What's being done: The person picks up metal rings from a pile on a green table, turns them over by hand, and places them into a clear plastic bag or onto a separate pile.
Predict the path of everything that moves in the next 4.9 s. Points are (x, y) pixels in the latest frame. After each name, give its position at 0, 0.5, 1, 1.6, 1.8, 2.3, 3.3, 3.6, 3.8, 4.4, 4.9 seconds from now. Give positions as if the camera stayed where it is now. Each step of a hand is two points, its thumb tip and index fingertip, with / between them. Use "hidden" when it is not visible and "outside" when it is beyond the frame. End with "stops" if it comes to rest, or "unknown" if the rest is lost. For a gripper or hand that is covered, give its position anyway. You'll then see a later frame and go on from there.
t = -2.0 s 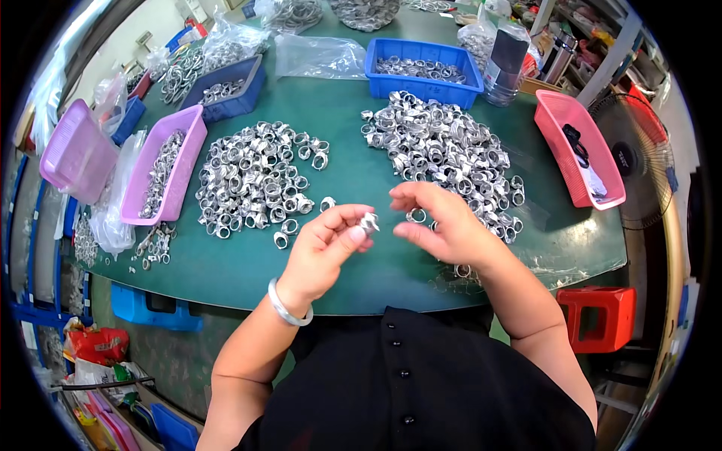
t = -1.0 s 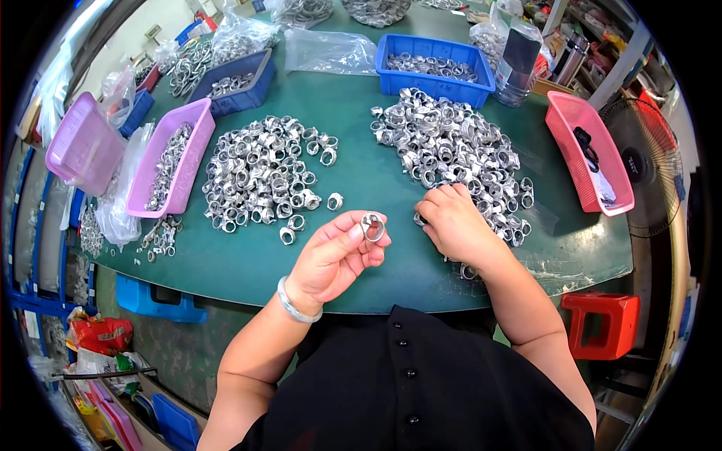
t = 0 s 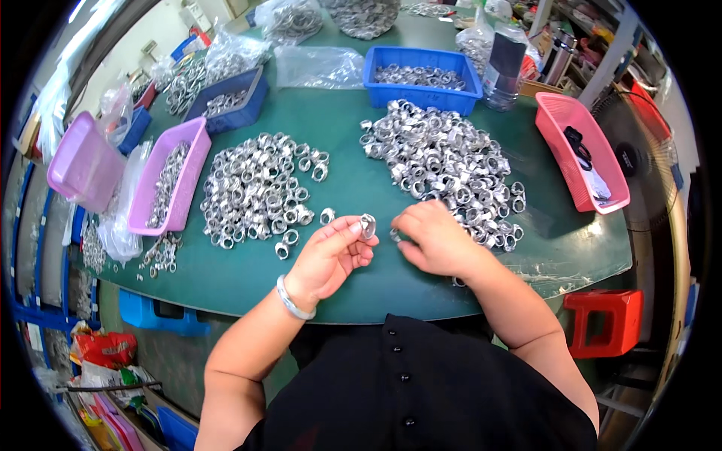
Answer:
silver metal ring: (396, 233) (399, 224) (409, 212) (395, 217) (397, 220) (395, 223) (393, 233) stops
left hand: (353, 225)/(370, 222) (387, 62)/(392, 72) (382, 213)/(392, 207) (375, 225)/(385, 213) (378, 229)/(385, 214) (380, 231)/(391, 209) (371, 230)/(392, 217) (374, 225)/(388, 242) (388, 242)/(390, 237) (390, 252)/(387, 223) (391, 256)/(381, 233)
right hand: (405, 245)/(399, 229) (400, 240)/(393, 220) (402, 230)/(405, 192) (409, 232)/(400, 216) (406, 235)/(399, 224) (401, 245)/(401, 234) (397, 249)/(391, 231) (399, 242)/(395, 227) (401, 246)/(397, 224) (400, 247)/(397, 213) (401, 250)/(397, 207)

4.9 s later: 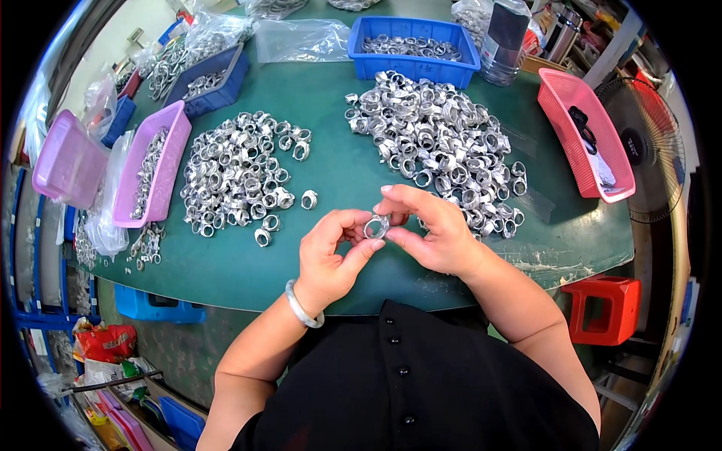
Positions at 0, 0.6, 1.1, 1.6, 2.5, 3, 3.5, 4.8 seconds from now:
silver metal ring: (376, 227) (354, 226) (342, 243) (335, 248) (339, 251) (334, 250) (336, 250) hidden
silver metal ring: hidden hidden (377, 177) (370, 178) (369, 228) (349, 214) (345, 214) hidden
left hand: (378, 242)/(368, 217) (344, 219)/(355, 205) (343, 221)/(352, 217) (340, 222)/(348, 218) (371, 242)/(364, 218) (329, 210)/(356, 215) (325, 208)/(359, 220) (319, 216)/(320, 191)
right hand: (389, 236)/(384, 189) (423, 195)/(415, 164) (402, 192)/(397, 179) (373, 182)/(383, 171) (382, 238)/(370, 201) (386, 223)/(385, 187) (408, 204)/(415, 195) (397, 208)/(387, 189)

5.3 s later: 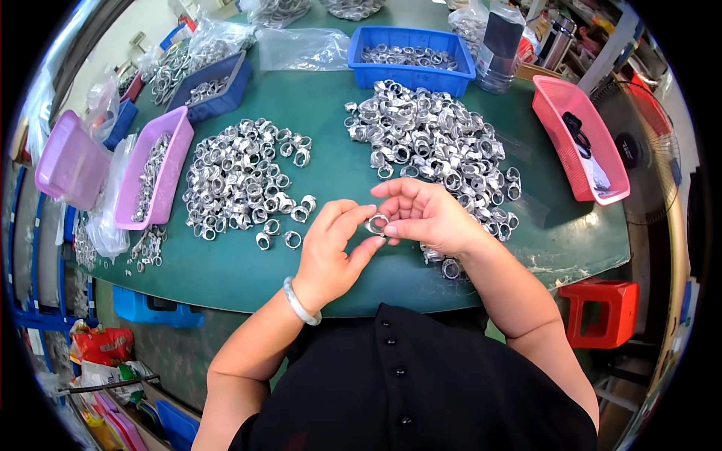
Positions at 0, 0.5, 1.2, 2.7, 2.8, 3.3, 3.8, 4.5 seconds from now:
silver metal ring: (378, 224) (371, 224) (352, 217) (356, 228) (358, 230) (352, 221) (319, 216) (315, 214)
silver metal ring: hidden hidden hidden hidden hidden hidden (398, 213) (380, 220)
left hand: (375, 241)/(372, 207) (374, 240)/(374, 209) (340, 226)/(355, 200) (348, 240)/(354, 206) (354, 245)/(355, 210) (352, 237)/(347, 210) (327, 232)/(322, 204) (379, 236)/(377, 213)
right hand: (388, 229)/(373, 196) (395, 216)/(382, 197) (421, 227)/(417, 210) (411, 229)/(413, 216) (409, 229)/(410, 218) (403, 215)/(410, 212) (402, 196)/(392, 195) (391, 211)/(381, 205)

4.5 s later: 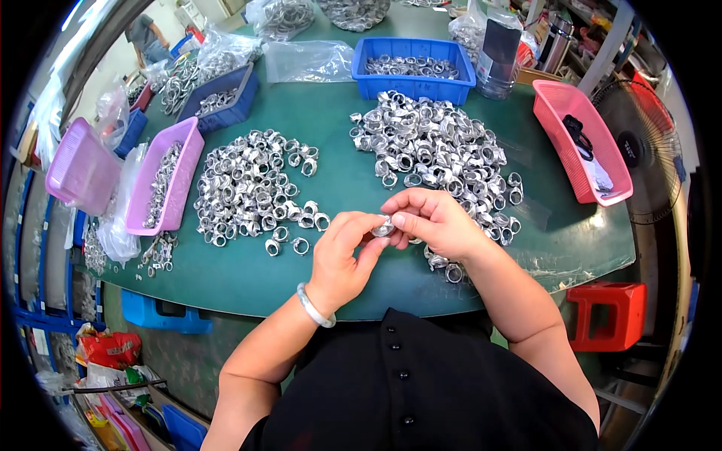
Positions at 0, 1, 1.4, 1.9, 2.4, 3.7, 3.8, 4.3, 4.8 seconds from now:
silver metal ring: (384, 227) (375, 234) (377, 239) (324, 218) stops
left hand: (383, 242)/(380, 220) (379, 252)/(351, 193) (377, 247)/(352, 204) (329, 226)/(332, 202) (324, 225)/(326, 205) (367, 256)/(364, 225) (365, 255)/(361, 222) (374, 252)/(371, 220) (382, 248)/(374, 217)
right hand: (395, 218)/(385, 212) (397, 236)/(384, 210) (397, 237)/(385, 212) (411, 238)/(402, 216) (421, 232)/(413, 221) (384, 248)/(371, 219) (381, 246)/(369, 218) (387, 219)/(381, 230) (393, 213)/(382, 226)

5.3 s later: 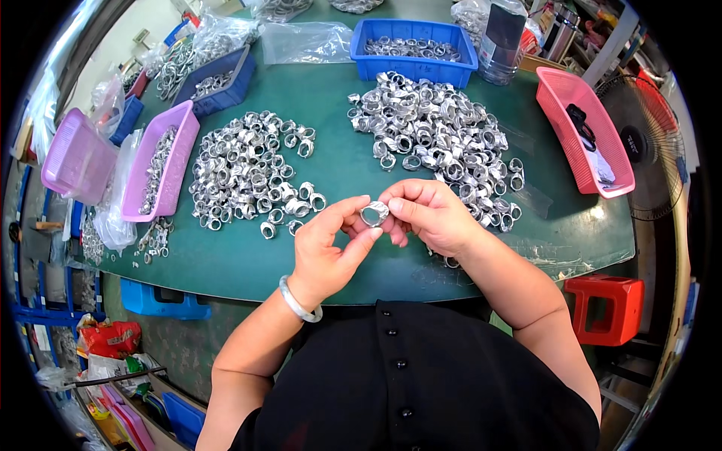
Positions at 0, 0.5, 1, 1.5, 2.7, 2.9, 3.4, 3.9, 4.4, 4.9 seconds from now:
silver metal ring: (373, 213) (372, 221) (372, 222) (373, 224) (370, 228) (369, 228) (368, 229) (369, 228) (369, 227) (361, 223)
left hand: (374, 233)/(367, 200) (360, 222)/(363, 209) (357, 220)/(364, 210) (358, 219)/(366, 216) (367, 229)/(377, 231) (366, 226)/(379, 231) (367, 227)/(378, 233) (367, 237)/(370, 240) (366, 234)/(364, 226) (345, 217)/(360, 214)
right hand: (392, 199)/(379, 207) (389, 212)/(377, 208) (385, 216)/(374, 209) (384, 218)/(375, 213) (384, 231)/(375, 217) (383, 229)/(375, 218) (383, 229)/(376, 219) stops

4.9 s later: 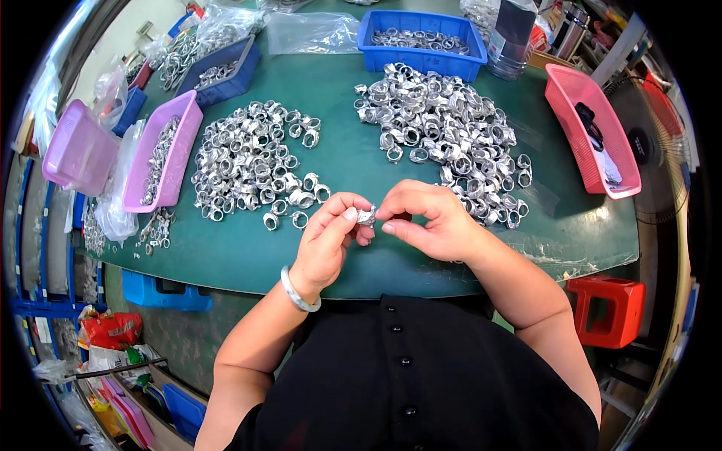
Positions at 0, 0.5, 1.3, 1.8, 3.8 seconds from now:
silver metal ring: (367, 215) (370, 214) (346, 218) (361, 224) (377, 232)
silver metal ring: (395, 153) (395, 153) (388, 158) (385, 193) (385, 217)
left hand: (351, 208)/(366, 205) (354, 210)/(367, 209) (331, 214)/(340, 228) (347, 218)/(353, 231) (367, 223)/(369, 237)
right hand: (390, 227)/(383, 216) (391, 222)/(385, 214) (396, 159)/(391, 156) (396, 206)/(379, 194) (395, 229)/(382, 221)

